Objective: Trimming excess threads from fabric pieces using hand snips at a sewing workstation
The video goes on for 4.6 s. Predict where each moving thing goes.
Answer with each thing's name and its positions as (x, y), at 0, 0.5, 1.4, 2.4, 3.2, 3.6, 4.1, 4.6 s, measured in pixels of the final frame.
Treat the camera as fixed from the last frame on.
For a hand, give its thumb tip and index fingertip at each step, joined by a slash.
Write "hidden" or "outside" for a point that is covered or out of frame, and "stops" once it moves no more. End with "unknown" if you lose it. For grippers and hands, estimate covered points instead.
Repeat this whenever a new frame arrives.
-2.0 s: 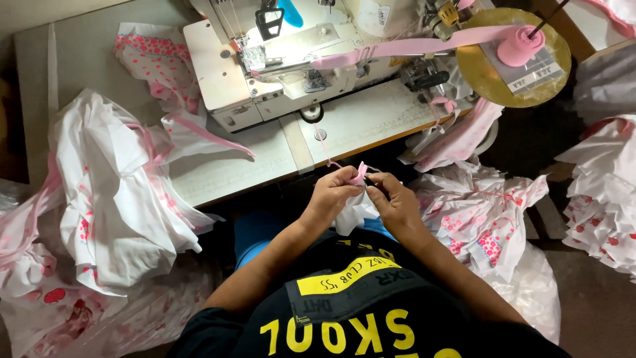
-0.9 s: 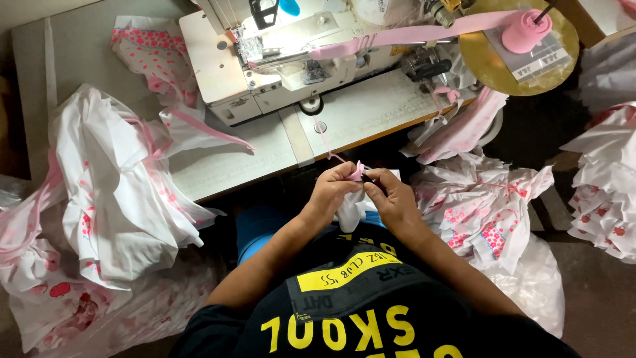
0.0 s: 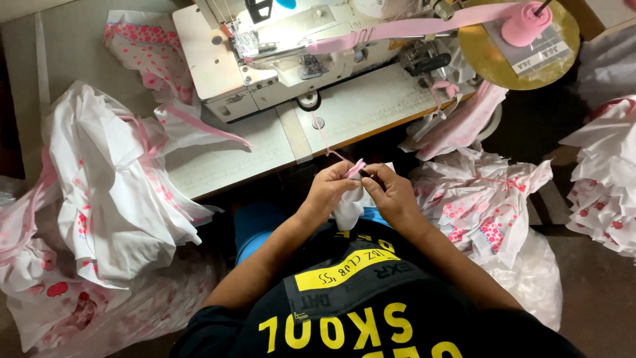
black thread snips: (370, 176) (369, 176) (362, 179) (363, 182) (376, 183) (382, 184) (387, 180) (409, 165)
left hand: (359, 184)/(357, 176) (358, 184)/(357, 176) (353, 182)/(349, 179) (357, 189)/(351, 185) (346, 184)/(348, 188) (358, 182)/(354, 183) (339, 171)/(342, 174) (277, 200)/(276, 201)
right hand: (364, 174)/(361, 169) (366, 175)/(363, 170) (357, 179)/(356, 175) (358, 180)/(356, 179) (362, 179)/(363, 179) (368, 175)/(366, 181) (370, 172)/(373, 179) (394, 161)/(395, 166)

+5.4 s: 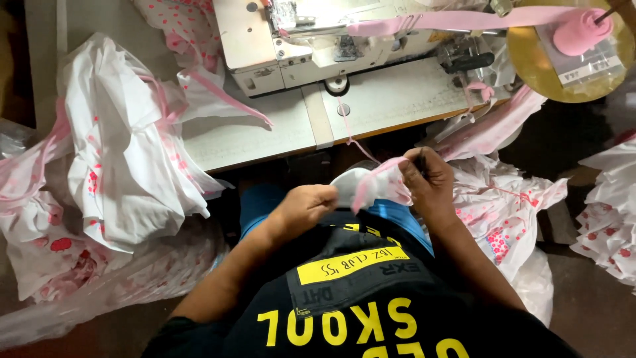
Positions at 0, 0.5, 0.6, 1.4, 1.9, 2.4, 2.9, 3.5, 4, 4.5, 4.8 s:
white garment piece with pink trim: (376, 185) (326, 188) (325, 189) (352, 186) (356, 182) (366, 176) (371, 180) (376, 183) stops
black thread snips: (420, 163) (340, 175) (331, 180) (362, 178) (394, 159) (403, 118) outside outside outside outside outside
left hand: (329, 208)/(338, 204) (318, 207)/(317, 211) (319, 199)/(312, 213) (328, 189)/(326, 198) (349, 187)/(349, 152) (338, 169)/(342, 171) (333, 167)/(337, 170) (335, 172)/(336, 177) (333, 169)/(341, 172) (334, 169)/(331, 175) (342, 169)/(341, 173)
right hand: (399, 160)/(401, 166) (334, 180)/(312, 161) (330, 187)/(304, 168) (348, 187)/(355, 197) (376, 161)/(376, 168) (391, 116)/(392, 114) outside outside outside outside outside

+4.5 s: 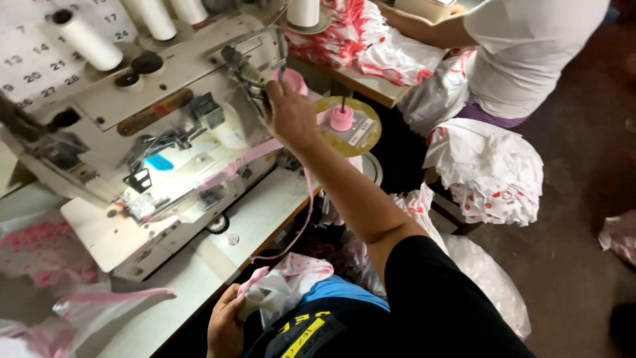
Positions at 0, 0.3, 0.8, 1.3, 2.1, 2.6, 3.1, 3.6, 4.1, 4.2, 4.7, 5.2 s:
white garment piece with pink trim: (283, 284) (288, 282) (290, 280) (287, 283) (282, 285) (274, 280) (280, 274) (282, 267) (280, 271) (281, 271) (279, 271) (271, 275)
black thread snips: (266, 102) (266, 102) (269, 101) (258, 89) (259, 85) (279, 170) (296, 244) (308, 240) (296, 238) (295, 237) (281, 239) (273, 264)
left hand: (245, 295)/(246, 302) (253, 290)/(255, 293) (259, 287)/(261, 288) (256, 295)/(253, 302) (251, 283)/(255, 286) (251, 265)/(255, 263) (257, 274)/(261, 273) (269, 278)/(264, 287) (265, 267)/(265, 266) (265, 269)/(266, 266) (266, 269)/(265, 269) (264, 269)/(263, 272)
right hand: (260, 100)/(267, 87) (257, 98)/(268, 93) (260, 95)/(270, 90) (254, 87)/(260, 78) (256, 86)/(266, 74) (263, 159)/(268, 149) (286, 246)/(278, 242) (296, 240)/(291, 237) (286, 244)/(278, 242) (283, 243)/(278, 242) (268, 246)/(273, 229) (268, 269)/(264, 263)

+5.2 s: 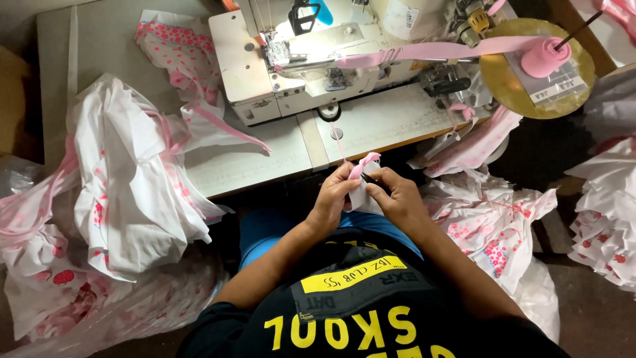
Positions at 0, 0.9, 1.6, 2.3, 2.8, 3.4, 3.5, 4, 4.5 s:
black thread snips: (374, 180) (364, 180) (385, 162) (366, 179) stops
left hand: (360, 179)/(357, 181) (355, 179)/(355, 175) (342, 183)/(347, 179) (349, 173)/(350, 173) (352, 177)/(350, 176) (353, 183)/(351, 182) (352, 184)/(350, 183) (353, 188)/(352, 187) (349, 181)/(347, 181)
right hand: (366, 182)/(365, 175) (358, 181)/(355, 174) (371, 162)/(370, 168) (363, 181)/(362, 169) stops

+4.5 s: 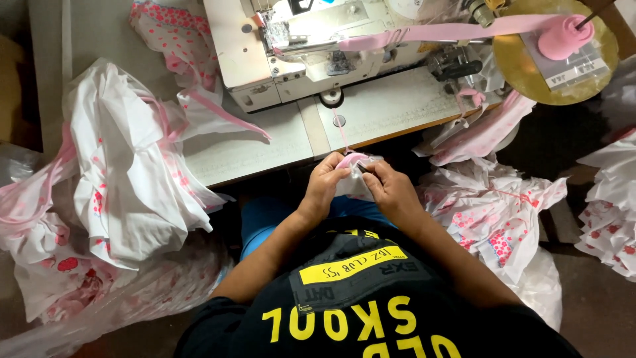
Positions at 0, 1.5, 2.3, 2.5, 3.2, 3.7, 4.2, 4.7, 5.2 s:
white garment piece with pink trim: (356, 177) (360, 184) (364, 179) (365, 180) (379, 178) (361, 184) (357, 176) stops
left hand: (351, 171)/(349, 170) (354, 182)/(350, 182) (355, 178)/(351, 175) (357, 177)/(358, 172) (365, 165)/(360, 164) (361, 175)/(360, 167) (352, 168)/(352, 170) (356, 177)/(351, 177) (355, 182)/(350, 180)
right hand: (363, 174)/(362, 168) (357, 174)/(355, 176) (361, 173)/(359, 169) (371, 170)/(365, 163) (395, 168)/(387, 167) (371, 169)/(368, 163) (364, 174)/(363, 170) (359, 175)/(359, 170) (356, 173)/(354, 170)

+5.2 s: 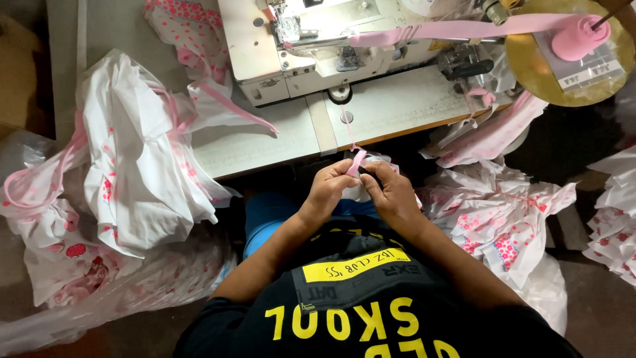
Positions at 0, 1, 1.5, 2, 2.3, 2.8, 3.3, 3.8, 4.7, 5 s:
white garment piece with pink trim: (360, 177) (356, 178) (356, 179) (360, 184) (363, 188) (360, 181) (358, 186) (364, 187) (369, 182) (356, 189)
black thread snips: (368, 174) (366, 176) (364, 174) (369, 167) (376, 173) (383, 185) (373, 183) (391, 166) (592, 180) (373, 174)
left hand: (360, 182)/(355, 180) (354, 178)/(352, 176) (355, 181)/(352, 179) (355, 186)/(354, 181) (353, 195)/(354, 187) (348, 173)/(352, 179) (354, 173)/(351, 182) (354, 177)/(351, 184) (338, 178)/(337, 158) (355, 183)/(353, 157)
right hand: (362, 172)/(360, 169) (361, 177)/(362, 173) (356, 177)/(358, 170) (368, 173)/(368, 167) (360, 175)/(353, 159) (367, 185)/(368, 178) (358, 178)/(357, 172) (375, 171)/(373, 175) (533, 178)/(566, 185) (361, 173)/(357, 167)

